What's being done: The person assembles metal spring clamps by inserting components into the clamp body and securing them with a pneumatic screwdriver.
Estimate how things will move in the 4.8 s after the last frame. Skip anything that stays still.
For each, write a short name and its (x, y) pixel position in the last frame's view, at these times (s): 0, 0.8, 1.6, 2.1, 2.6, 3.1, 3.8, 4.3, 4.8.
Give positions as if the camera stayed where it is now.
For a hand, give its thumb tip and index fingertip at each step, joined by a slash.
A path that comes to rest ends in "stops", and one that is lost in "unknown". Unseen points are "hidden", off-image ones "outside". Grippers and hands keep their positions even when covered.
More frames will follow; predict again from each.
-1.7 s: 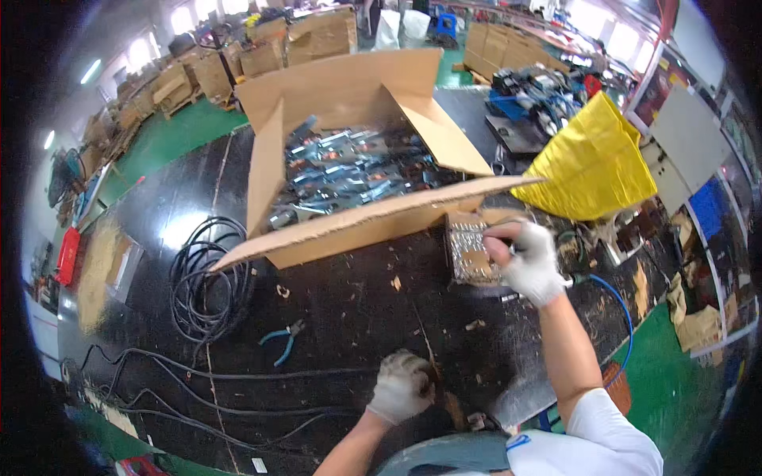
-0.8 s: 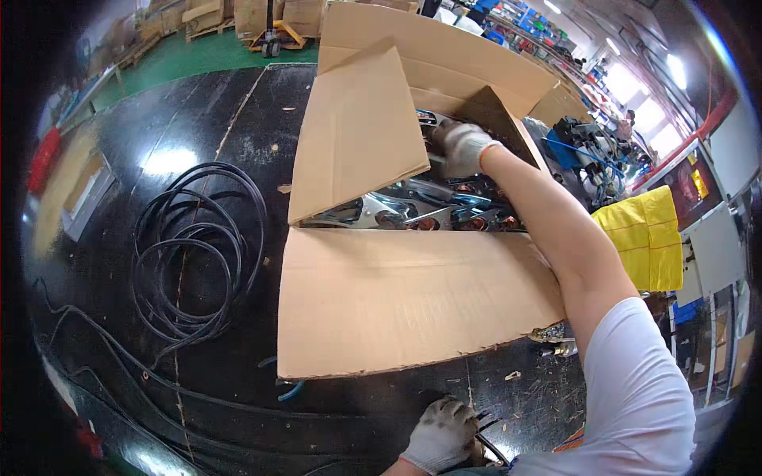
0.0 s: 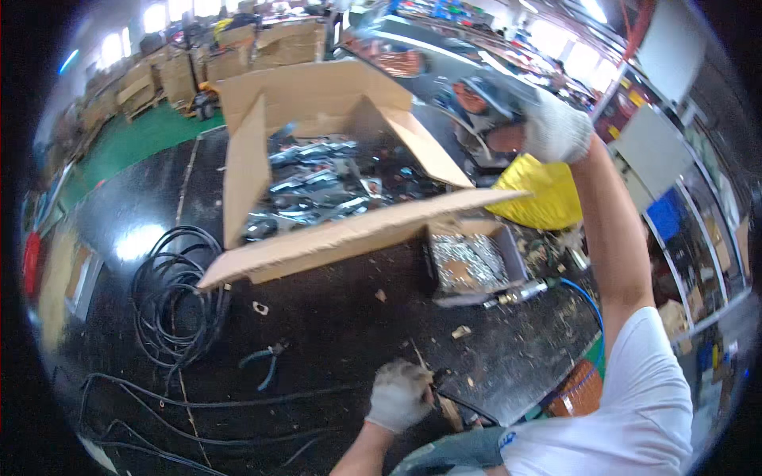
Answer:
silver spring clamp: hidden hidden hidden hidden hidden (560, 217) (516, 318) (524, 340) (518, 371)
silver spring clamp: (411, 62) (400, 350) stops
silver spring clamp: (488, 107) (447, 344) stops
silver spring clamp: hidden hidden hidden hidden hidden (534, 198) (455, 309) stops
black cable with copper lug: (226, 403) (237, 412) (185, 407) (193, 408) (192, 405) (239, 416) (301, 439) (360, 424) (391, 419)
black cable with copper lug: (226, 440) (255, 436) hidden hidden (202, 443) (249, 450) (504, 445) (527, 408) (527, 408)
left hand: (426, 392)/(428, 380) (422, 403)/(420, 392) (431, 395)/(432, 385) (428, 397)/(432, 389) (445, 379)/(444, 377) (426, 396)/(423, 390) (427, 395)/(421, 387) (498, 402)/(491, 391) (477, 383)/(477, 367)
right hand: (493, 140)/(480, 106) (510, 204)/(506, 179) (370, 187)/(375, 179) (343, 191)/(340, 180) (368, 154)/(357, 139) (556, 267)/(569, 227) (523, 359)/(525, 326) (532, 356)/(530, 344) (537, 387)/(533, 369)

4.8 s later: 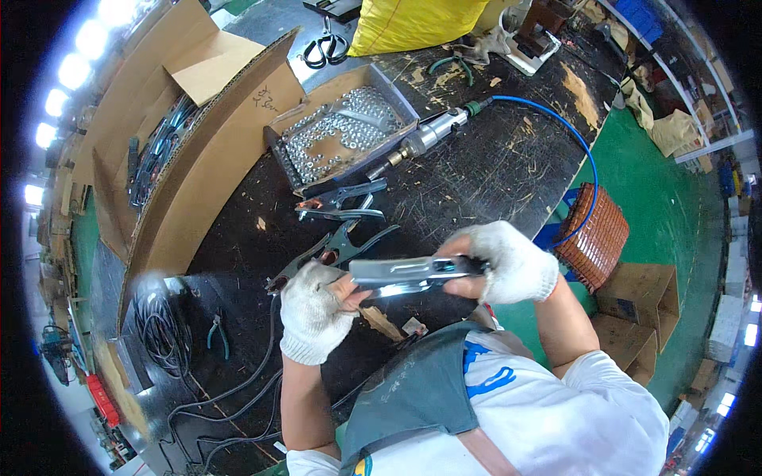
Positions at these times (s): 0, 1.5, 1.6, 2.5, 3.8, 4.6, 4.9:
silver spring clamp: (414, 273) (382, 322) (382, 327) (400, 353) (382, 283) (390, 317) (385, 320)
black cable with copper lug: (250, 378) (246, 395) (248, 397) (248, 389) (237, 404) (239, 401) (240, 398)
left hand: (368, 297)/(358, 278) (381, 336)/(369, 324) (385, 339)/(375, 329) (370, 357)/(362, 339) (341, 316)/(336, 308) (345, 337)/(333, 322) (350, 350)/(335, 324)
right hand: (452, 291)/(443, 261) (421, 302)/(411, 288) (421, 300)/(412, 287) (452, 347)/(431, 324) (469, 264)/(415, 252) (472, 285)/(422, 284) (464, 275)/(422, 299)

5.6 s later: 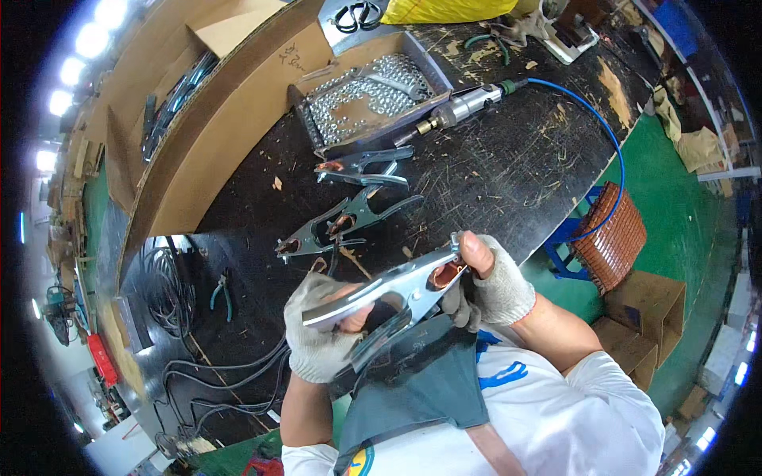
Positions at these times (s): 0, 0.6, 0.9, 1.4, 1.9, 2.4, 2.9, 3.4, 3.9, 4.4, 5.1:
silver spring clamp: (393, 297) (450, 233) (439, 233) (401, 293) (383, 286) (382, 302) (382, 287) (474, 222) (434, 266) (440, 282) (415, 308)
black cable with copper lug: (244, 365) (235, 363) (239, 359) (239, 352) (239, 349) (237, 347) (235, 353) (237, 357) (236, 361) (247, 350) (246, 353)
left hand: (372, 304)/(355, 291) (376, 304)/(361, 285) (394, 281)/(362, 234) (373, 307)/(386, 283) (357, 289)/(377, 279) (360, 297)/(376, 281) (352, 286)/(368, 267) (394, 313)/(397, 263) (350, 305)/(347, 283) (363, 306)/(356, 293) (373, 327)/(357, 306)
right hand: (466, 232)/(432, 281) (471, 197)/(437, 224) (437, 242)/(431, 272) (402, 258)/(404, 259) (374, 278)/(381, 267) (381, 286)/(380, 276) (422, 323)/(354, 256) (455, 274)/(447, 224) (473, 293)/(473, 249) (480, 301)/(487, 264) (465, 315)/(453, 286)

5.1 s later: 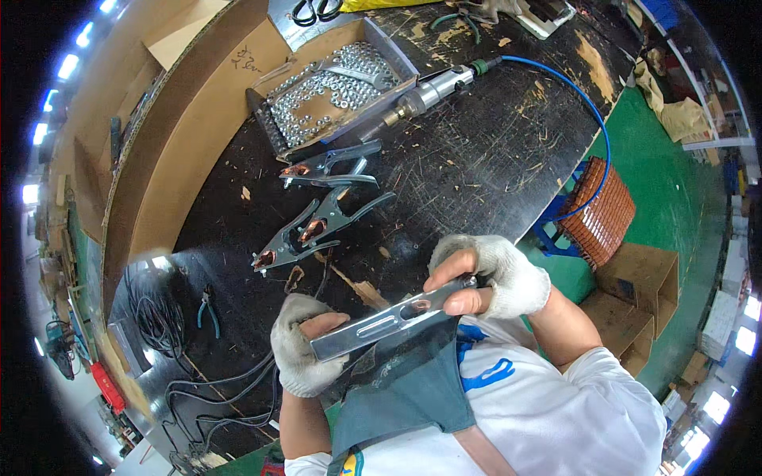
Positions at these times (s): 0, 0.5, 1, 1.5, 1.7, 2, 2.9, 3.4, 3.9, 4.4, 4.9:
silver spring clamp: (393, 320) (395, 334) (393, 348) (380, 334) (371, 334) (374, 342) (389, 313) (391, 281) (248, 238) (277, 223) (286, 222)
black cable with copper lug: (232, 378) (232, 379) (227, 377) (227, 375) (227, 388) (214, 389) (217, 385) (232, 378) (196, 379) (203, 381) (206, 383)
left hand: (355, 338)/(337, 317) (370, 346)/(360, 328) (362, 358)/(352, 334) (364, 355)/(353, 318) (371, 360)/(360, 314) (332, 331)/(340, 279) (407, 359)/(389, 288) (407, 298)/(386, 271) (251, 239)/(247, 219) (281, 231)/(276, 209) (291, 227)/(287, 214)
right hand: (447, 324)/(433, 292) (460, 318)/(433, 296) (469, 330)/(439, 306) (448, 337)/(422, 303) (431, 331)/(418, 303) (426, 321)/(419, 304) (415, 307)/(419, 268) (407, 214)/(405, 197) (346, 94)/(348, 91) (369, 83)/(369, 82) (310, 142)/(326, 133)

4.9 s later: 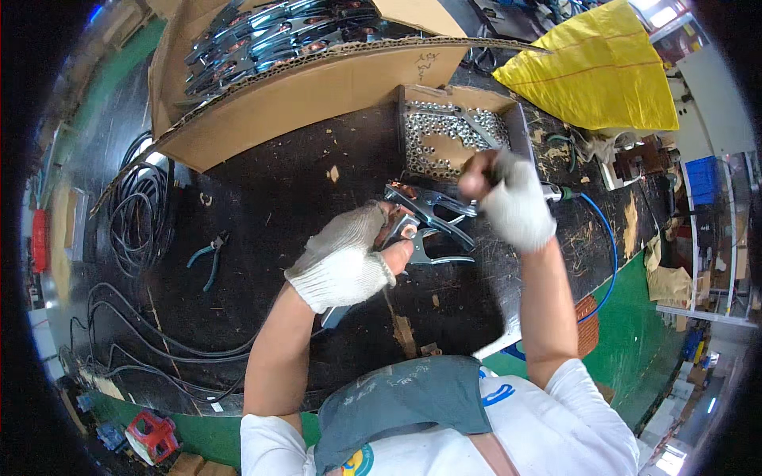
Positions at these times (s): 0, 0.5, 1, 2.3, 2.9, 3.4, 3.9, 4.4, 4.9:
silver spring clamp: (395, 236) (401, 243) (392, 251) (391, 254) (396, 259) (382, 241) (334, 179) (305, 159) (305, 159)
silver spring clamp: hidden hidden hidden hidden hidden hidden hidden (334, 249) (456, 222)
silver spring clamp: (429, 248) (429, 248) (429, 248) (429, 248) (429, 248) (429, 248) (429, 248) (445, 262) (461, 275)
black cable with copper lug: (202, 351) (208, 360) (207, 363) (215, 356) (215, 356) (211, 359) (186, 349) (227, 317) (227, 317)
left hand: (409, 247)/(391, 226) (417, 258)/(390, 230) (421, 267)/(397, 242) (409, 271)/(394, 232) (409, 271)/(391, 227) (395, 251)/(376, 209) (353, 161)/(329, 149) (339, 296)/(330, 281) (376, 318)/(368, 304)
right hand: (455, 183)/(465, 183) (419, 240)/(423, 238) (437, 277)/(420, 248) (416, 261)/(421, 248) (415, 260)/(427, 259) (410, 304)/(437, 280) (493, 190)/(497, 191) (385, 250)/(381, 230) (463, 235)/(469, 216)

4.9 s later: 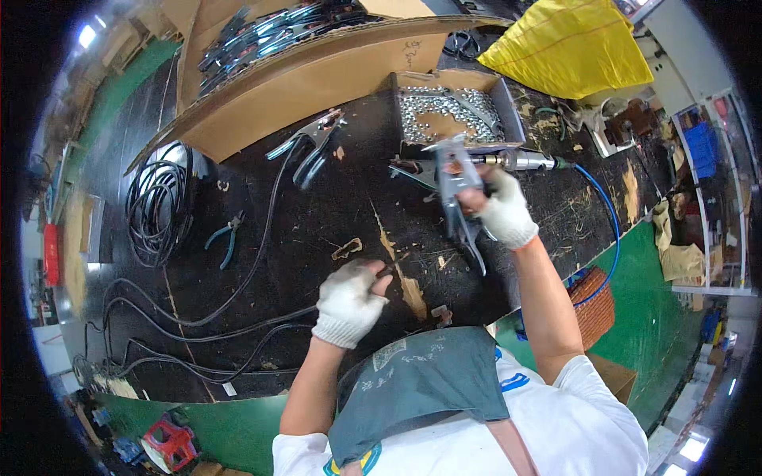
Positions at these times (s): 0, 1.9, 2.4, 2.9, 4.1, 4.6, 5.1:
silver spring clamp: (452, 176) (408, 311) (402, 317) (398, 315) (392, 258) (397, 298) (404, 297)
silver spring clamp: (464, 232) (482, 224) stops
black cable with copper lug: (220, 336) (227, 328) (224, 330) (224, 331) (231, 322) (218, 330) (216, 331)
left hand: (386, 281)/(378, 267) (387, 332)/(388, 323) (387, 328)/(385, 316) (389, 330)/(385, 313) (401, 291)/(390, 238) (419, 329)/(405, 277) (426, 315)/(410, 289)
right hand: (462, 194)/(466, 178) (429, 316)/(427, 281) (429, 300)/(422, 283) (412, 325)/(421, 306) (416, 282)/(432, 277) (412, 306)/(431, 277) (428, 295)/(418, 255)

